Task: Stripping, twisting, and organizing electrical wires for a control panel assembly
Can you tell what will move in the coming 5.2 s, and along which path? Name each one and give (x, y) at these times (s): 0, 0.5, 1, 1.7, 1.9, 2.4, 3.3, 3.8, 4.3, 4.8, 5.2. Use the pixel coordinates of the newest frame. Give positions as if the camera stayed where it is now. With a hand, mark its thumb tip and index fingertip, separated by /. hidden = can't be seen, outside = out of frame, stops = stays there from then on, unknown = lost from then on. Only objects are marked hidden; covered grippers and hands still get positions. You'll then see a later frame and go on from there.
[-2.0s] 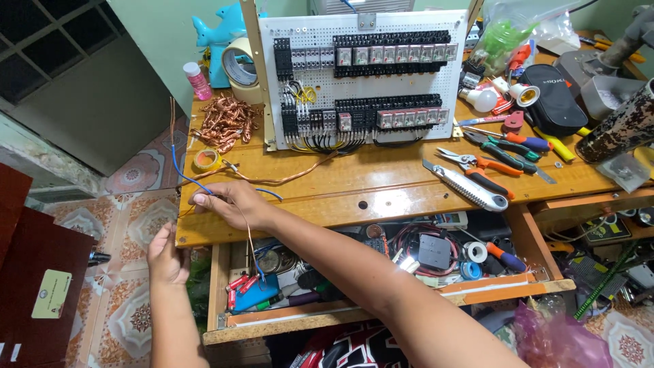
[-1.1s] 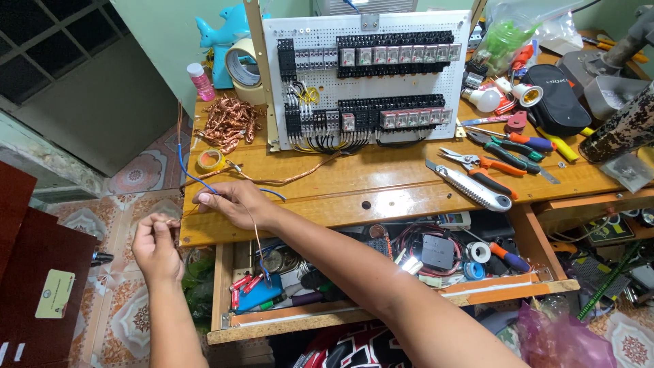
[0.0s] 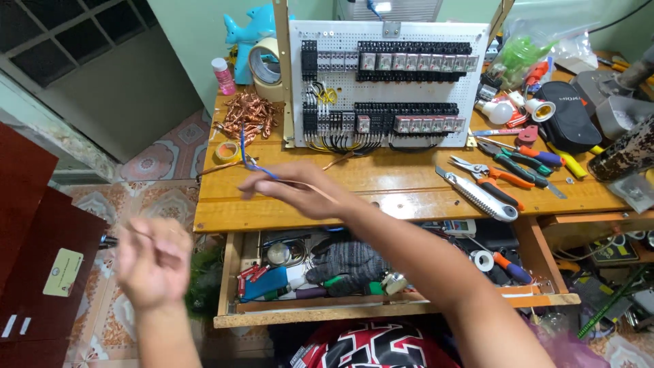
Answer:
long blue wire, partly stripped to copper: (268, 174) (504, 237) (608, 271) (463, 226) (418, 226) (390, 228) (378, 166) (367, 157) (355, 154) (366, 152) (369, 153)
left hand: (134, 226)/(147, 233) (306, 252)/(312, 253) (327, 249)/(321, 241) (302, 264)/(281, 219) (262, 244)/(261, 240) (221, 228)/(225, 231) (191, 211)/(187, 205) (181, 208)/(186, 204) (181, 206)/(182, 204) (205, 221)/(201, 211) (204, 217)/(190, 207)
right hand: (260, 186)/(243, 188) (542, 175)/(522, 148) outside (340, 208)/(340, 168) (310, 216)/(316, 189) (247, 250)/(249, 241) (208, 209)/(206, 204) (209, 206)/(207, 206) (206, 200)/(198, 197) stops

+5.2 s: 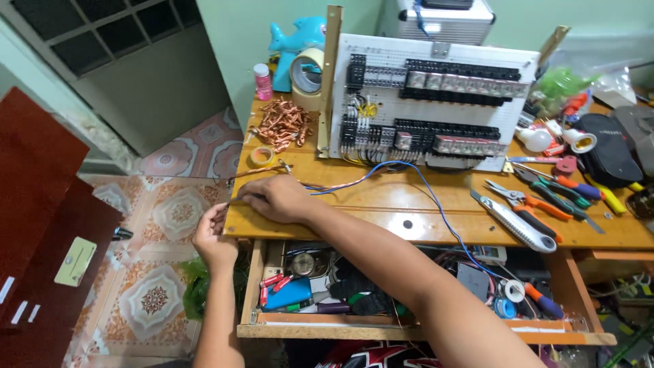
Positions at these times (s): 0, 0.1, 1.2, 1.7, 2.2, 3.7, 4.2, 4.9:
left hand: (235, 216)/(223, 204) (236, 219)/(226, 206) (227, 195)/(225, 199) (234, 195)/(236, 198) (242, 226)/(230, 209) (228, 204)/(234, 198) (224, 207)/(223, 205) (226, 204)/(229, 202)

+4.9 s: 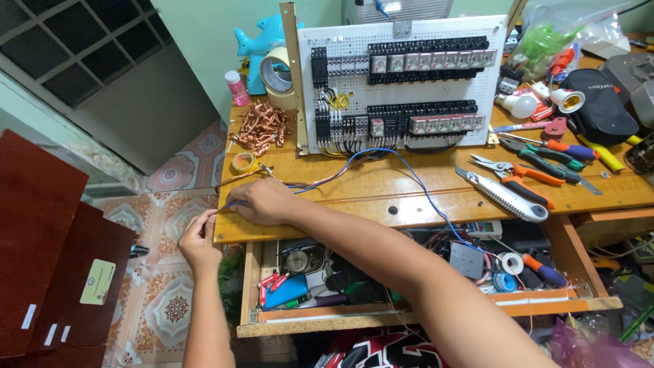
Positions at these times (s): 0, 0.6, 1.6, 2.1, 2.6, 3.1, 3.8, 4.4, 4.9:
long blue wire, partly stripped to copper: (394, 153) (325, 198) (370, 201) (369, 202) (380, 205) (373, 202) (366, 209) (372, 219) (366, 210)
right hand: (235, 207)/(233, 204) (344, 200)/(345, 202) (480, 194)/(486, 195) (486, 212)/(493, 214) (473, 279)/(469, 278) (465, 343)/(447, 300) (508, 279)/(500, 253) (486, 271)/(477, 248) (496, 264)/(488, 243)

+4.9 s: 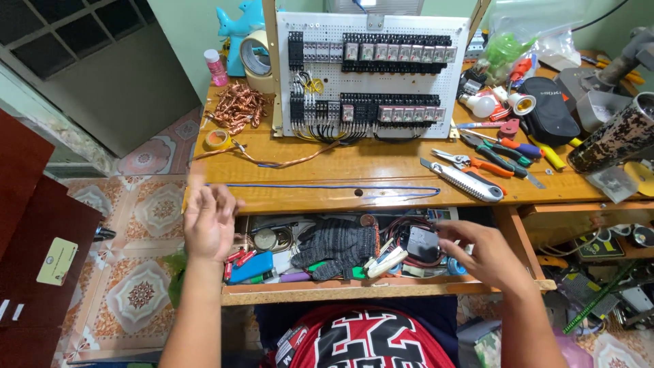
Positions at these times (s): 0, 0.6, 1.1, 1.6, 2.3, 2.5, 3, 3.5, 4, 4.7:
long blue wire, partly stripped to copper: (327, 187) (328, 186) (329, 188) (326, 186) (325, 186) (304, 187) (379, 185) (361, 184) (341, 186) (340, 186)
white utility knife: (464, 181) (455, 174) (455, 175) (452, 173) (437, 165) (363, 159) (199, 180) (196, 181) hidden hidden
left hand: (199, 190)/(201, 165) (181, 184)/(197, 182) (204, 194)/(192, 184) (205, 194)/(202, 186) (204, 194)/(203, 187) (204, 196)/(202, 188) (164, 204)/(186, 187) (155, 206)/(177, 182) (160, 205)/(179, 181) (156, 201)/(176, 178)
right hand: (440, 240)/(435, 222) (460, 178)/(460, 169) (465, 171)/(465, 163) (451, 185)/(452, 163) (436, 171)/(422, 144) (357, 166)/(346, 145) (204, 179)/(203, 176) (199, 180)/(207, 180) stops

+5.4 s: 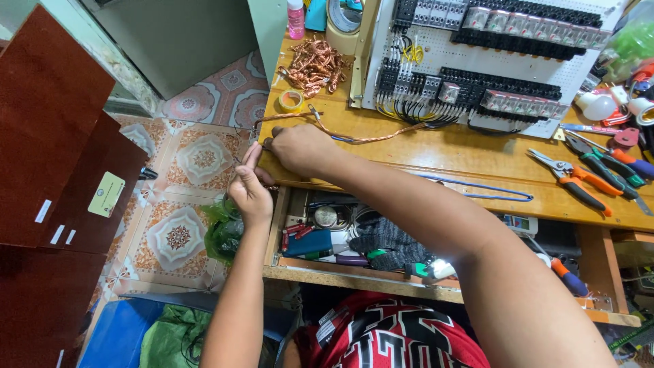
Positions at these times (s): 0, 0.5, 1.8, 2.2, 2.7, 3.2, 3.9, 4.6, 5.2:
long blue wire, partly stripped to copper: (434, 178) (449, 182) (442, 180) (432, 176) (438, 180) (457, 181) (452, 180) (451, 180) (438, 178)
right hand: (279, 146)/(284, 152) (275, 146)/(283, 151) (288, 149)/(288, 151) (293, 149)/(290, 150) (295, 150)/(293, 153) (301, 152)/(306, 154) (314, 154)/(320, 155) (318, 157)/(318, 157) (322, 156)/(320, 157)

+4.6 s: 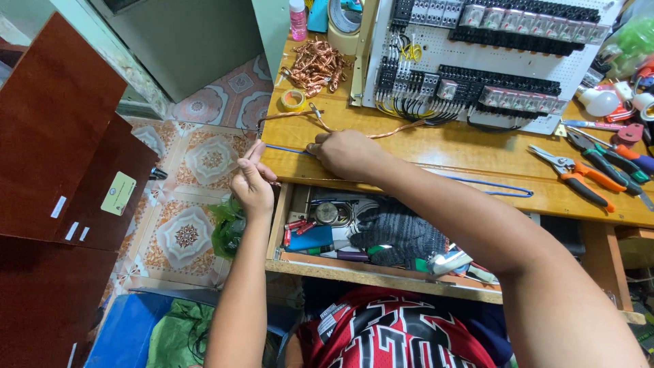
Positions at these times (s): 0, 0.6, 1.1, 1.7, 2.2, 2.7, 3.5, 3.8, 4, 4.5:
long blue wire, partly stripped to copper: (452, 178) (439, 176) (448, 177) (304, 153) (305, 153) (438, 176) (437, 175) (439, 175) (447, 176) (465, 180)
right hand: (320, 156)/(320, 156) (324, 155)/(322, 156) (331, 157)/(327, 156) (320, 156)/(320, 155) (320, 155)/(323, 156) (325, 156)/(325, 157) (337, 160)/(328, 157) (341, 160)/(329, 157) (344, 159)/(331, 157) (360, 162)/(348, 158)

